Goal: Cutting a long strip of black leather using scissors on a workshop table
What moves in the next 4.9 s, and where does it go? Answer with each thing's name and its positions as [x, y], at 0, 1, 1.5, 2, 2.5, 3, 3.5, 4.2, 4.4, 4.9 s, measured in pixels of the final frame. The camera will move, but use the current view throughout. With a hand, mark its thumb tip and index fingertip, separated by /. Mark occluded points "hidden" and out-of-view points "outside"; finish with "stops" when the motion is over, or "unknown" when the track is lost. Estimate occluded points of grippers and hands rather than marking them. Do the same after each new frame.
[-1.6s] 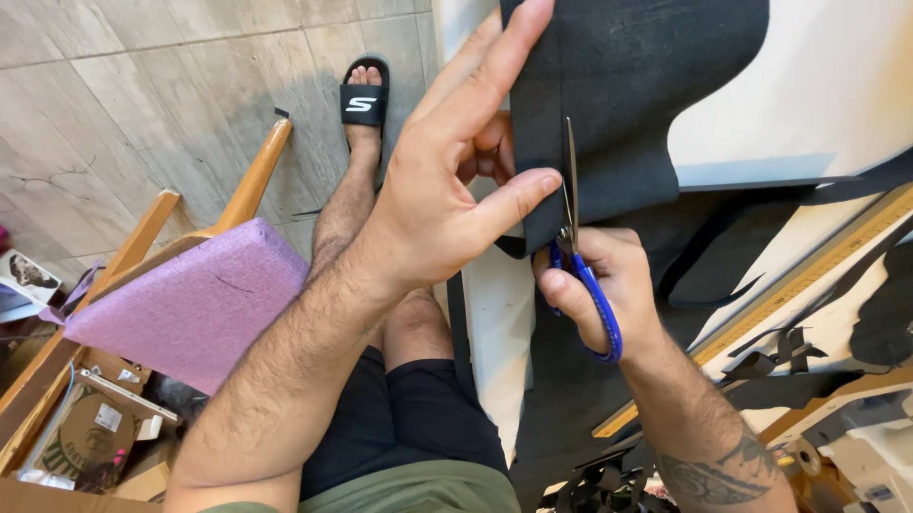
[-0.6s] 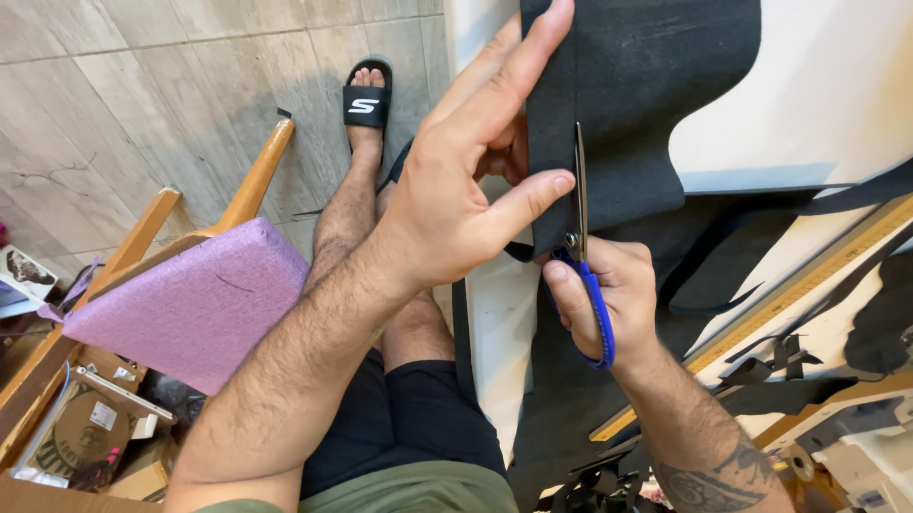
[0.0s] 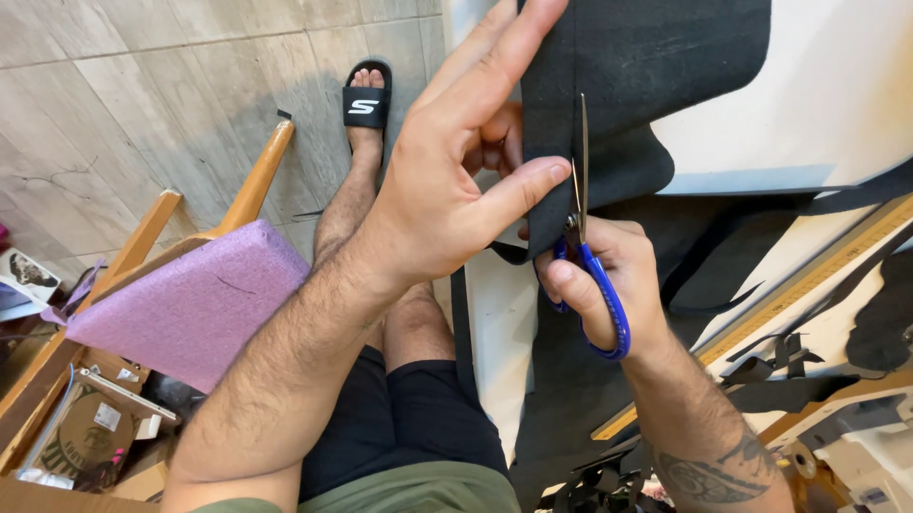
blue-handled scissors: [576, 229] [575, 229] [577, 226] [575, 207] [567, 208] [568, 213] [567, 216] [558, 234] stops
black leather sheet: [642, 78] [639, 70] [642, 59] [655, 33] [649, 37] [649, 43] [648, 43] [646, 44] [643, 51] [652, 61]
long black leather strip: [546, 222] [545, 221] [532, 206] [543, 202] [537, 202] [536, 208] [536, 208] [532, 150] [531, 164] [538, 184]
left hand: [565, 163]/[548, 6] [562, 167]/[551, 5] [575, 128]/outside [564, 124]/outside [554, 143]/outside [557, 147]/outside [561, 153]/outside [549, 106]/outside [548, 123]/outside [551, 154]/outside
right hand: [552, 267]/[555, 285] [546, 249]/[561, 298] [554, 244]/[543, 264] [555, 244]/[526, 242] [538, 249]/[534, 244] [540, 235]/[545, 279] [538, 235]/[551, 288] [534, 253]/[512, 252] [535, 263]/[509, 248] [537, 259]/[512, 242]

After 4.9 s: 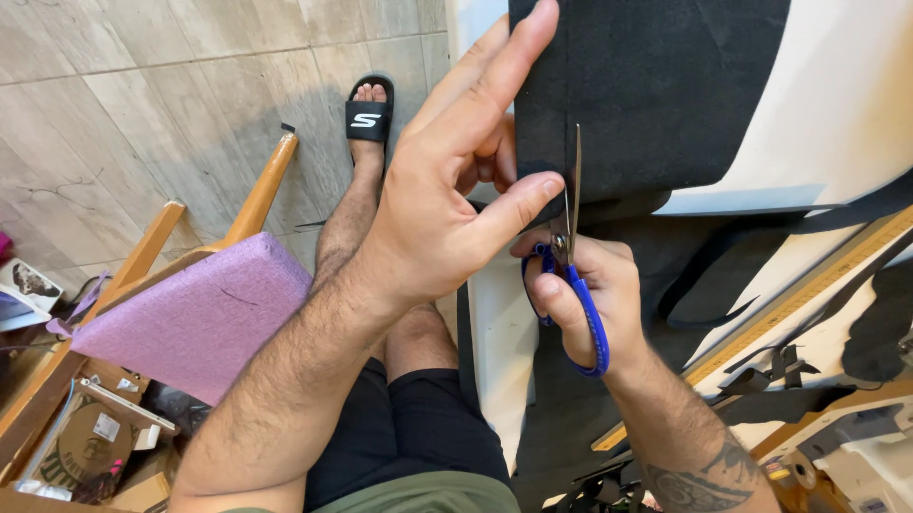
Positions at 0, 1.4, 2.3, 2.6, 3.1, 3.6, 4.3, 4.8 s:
blue-handled scissors: [565, 248] [571, 242] [566, 246] [576, 238] [578, 237] [585, 232] [598, 216] [602, 211]
black leather sheet: [649, 97] [662, 106] [658, 109] [670, 110] [675, 112] [681, 117] [699, 122] [706, 134]
long black leather strip: [542, 208] [545, 219] [539, 229] [546, 236] [548, 240] [563, 194] stops
left hand: [554, 179]/[540, 25] [554, 172]/[558, 30] [549, 183]/[552, 45] [555, 197]/[562, 64] [557, 208]/[569, 74] [565, 217]/[580, 98] [566, 225]/[599, 102] [560, 232]/[599, 113]
right hand: [541, 278]/[516, 260] [542, 272]/[548, 305] [539, 267]/[530, 286] [544, 261]/[548, 305] [548, 261]/[550, 305] [553, 250]/[557, 299] [568, 236]/[558, 270] [574, 239]/[561, 271]

